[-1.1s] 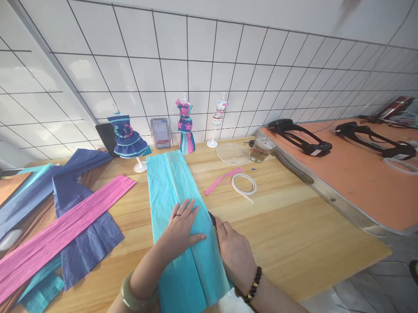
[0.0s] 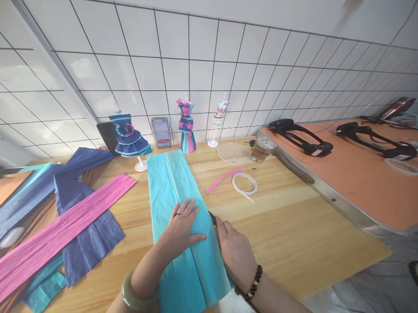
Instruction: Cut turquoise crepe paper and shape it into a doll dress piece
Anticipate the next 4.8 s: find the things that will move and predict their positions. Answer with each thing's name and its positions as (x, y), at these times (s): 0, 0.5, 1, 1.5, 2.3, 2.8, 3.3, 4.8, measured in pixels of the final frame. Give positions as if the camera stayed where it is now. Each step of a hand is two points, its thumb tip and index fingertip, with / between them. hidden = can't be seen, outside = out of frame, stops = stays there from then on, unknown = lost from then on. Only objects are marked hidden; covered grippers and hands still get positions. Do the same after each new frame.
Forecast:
black and yellow thread snips: (214, 221) (213, 218) (212, 217) (211, 216) (211, 214) (210, 213) (210, 213) (207, 208)
right hand: (223, 233)/(216, 217) (222, 230)/(215, 214) (222, 229)/(215, 214) (222, 228)/(214, 213) (219, 225)/(213, 210) (219, 224)/(214, 209) (219, 224)/(213, 209) (214, 219)/(209, 204)

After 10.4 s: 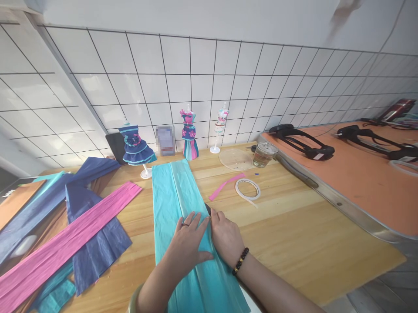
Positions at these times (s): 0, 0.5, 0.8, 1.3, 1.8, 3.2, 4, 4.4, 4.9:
turquoise crepe paper sheet: (185, 230) (187, 232) (187, 234) (188, 235) (188, 236) (188, 236) (187, 236) (190, 241) (190, 239)
black and yellow thread snips: (208, 210) (212, 217) (233, 228) (255, 251) (257, 253) (254, 243) (257, 247) stops
left hand: (211, 260)/(210, 221) (212, 260)/(208, 220) (212, 259)/(208, 221) (213, 259)/(208, 222) (214, 260)/(208, 224) (190, 257)/(208, 237) (201, 246)/(204, 247) (203, 237)/(200, 243) (196, 222)/(193, 232)
right hand: (217, 222)/(212, 210) (218, 223)/(215, 213) (235, 231)/(232, 220) (254, 255)/(248, 237) (254, 254)/(248, 236) (252, 250)/(252, 231) (237, 259)/(219, 246) (213, 226)/(217, 238) (208, 216)/(207, 206)

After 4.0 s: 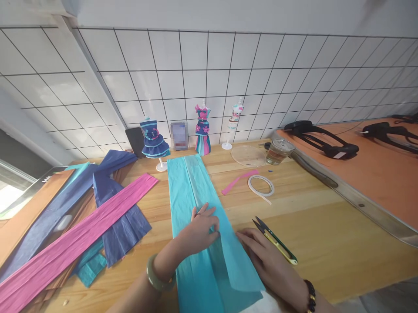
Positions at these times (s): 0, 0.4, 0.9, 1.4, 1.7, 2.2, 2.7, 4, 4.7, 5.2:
left hand: (215, 234)/(218, 236) (218, 226)/(215, 231) (210, 213)/(208, 221) (207, 213)/(205, 223) stops
right hand: (251, 249)/(233, 235) (228, 216)/(231, 228) (222, 207)/(220, 198) (223, 207)/(221, 196) (222, 209)/(220, 197) (222, 210)/(219, 198) (221, 210)/(219, 198) (221, 211)/(218, 201) stops

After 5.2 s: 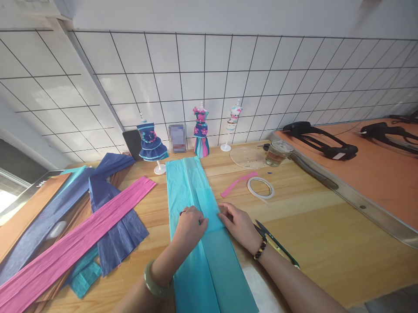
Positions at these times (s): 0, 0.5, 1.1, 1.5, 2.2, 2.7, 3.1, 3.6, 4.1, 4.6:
turquoise crepe paper sheet: (206, 235) (206, 235) (205, 232) (207, 233) (207, 233) (206, 233) (205, 233) (205, 232) (207, 232) (198, 209)
left hand: (205, 219)/(204, 228) (205, 218)/(203, 227) (207, 212)/(205, 221) (214, 216)/(213, 219) (212, 213)/(217, 208) (208, 210)/(214, 210) (212, 209)/(213, 201) (212, 210)/(208, 198) (216, 214)/(215, 213) (212, 210)/(209, 217)
right hand: (220, 215)/(217, 207) (222, 214)/(217, 205) (223, 209)/(222, 198) (228, 205)/(223, 201) (227, 210)/(224, 211) (230, 210)/(222, 212) (229, 212)/(221, 213) (223, 212)/(219, 201) (219, 215)/(221, 223) (232, 167)/(231, 165)

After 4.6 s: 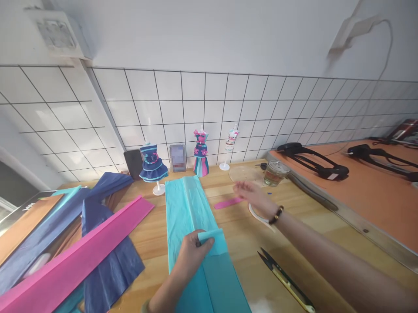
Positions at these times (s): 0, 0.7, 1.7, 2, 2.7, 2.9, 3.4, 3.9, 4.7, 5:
turquoise crepe paper sheet: (201, 237) (191, 222) (192, 240) (190, 238) (194, 236) (195, 236) (194, 231) stops
small white doll mannequin on stand: (230, 145) (228, 146) (200, 262) (198, 257) (210, 266) (212, 267) (208, 260) (204, 265) (203, 275) (203, 273)
left hand: (215, 238)/(212, 245) (213, 238)/(207, 244) (199, 229)/(197, 231) (200, 229)/(196, 235) (201, 229)/(200, 238) (202, 230)/(202, 238) (206, 234)/(207, 241) (203, 230)/(201, 240) (204, 231)/(204, 238) (204, 231)/(204, 239)
right hand: (234, 189)/(232, 187) (223, 152)/(222, 151) (184, 288)/(183, 304) (185, 281)/(185, 295) (191, 290)/(187, 306) (192, 293)/(188, 310) (190, 283)/(188, 298) (185, 295)/(184, 310) (186, 307)/outside (186, 304)/outside

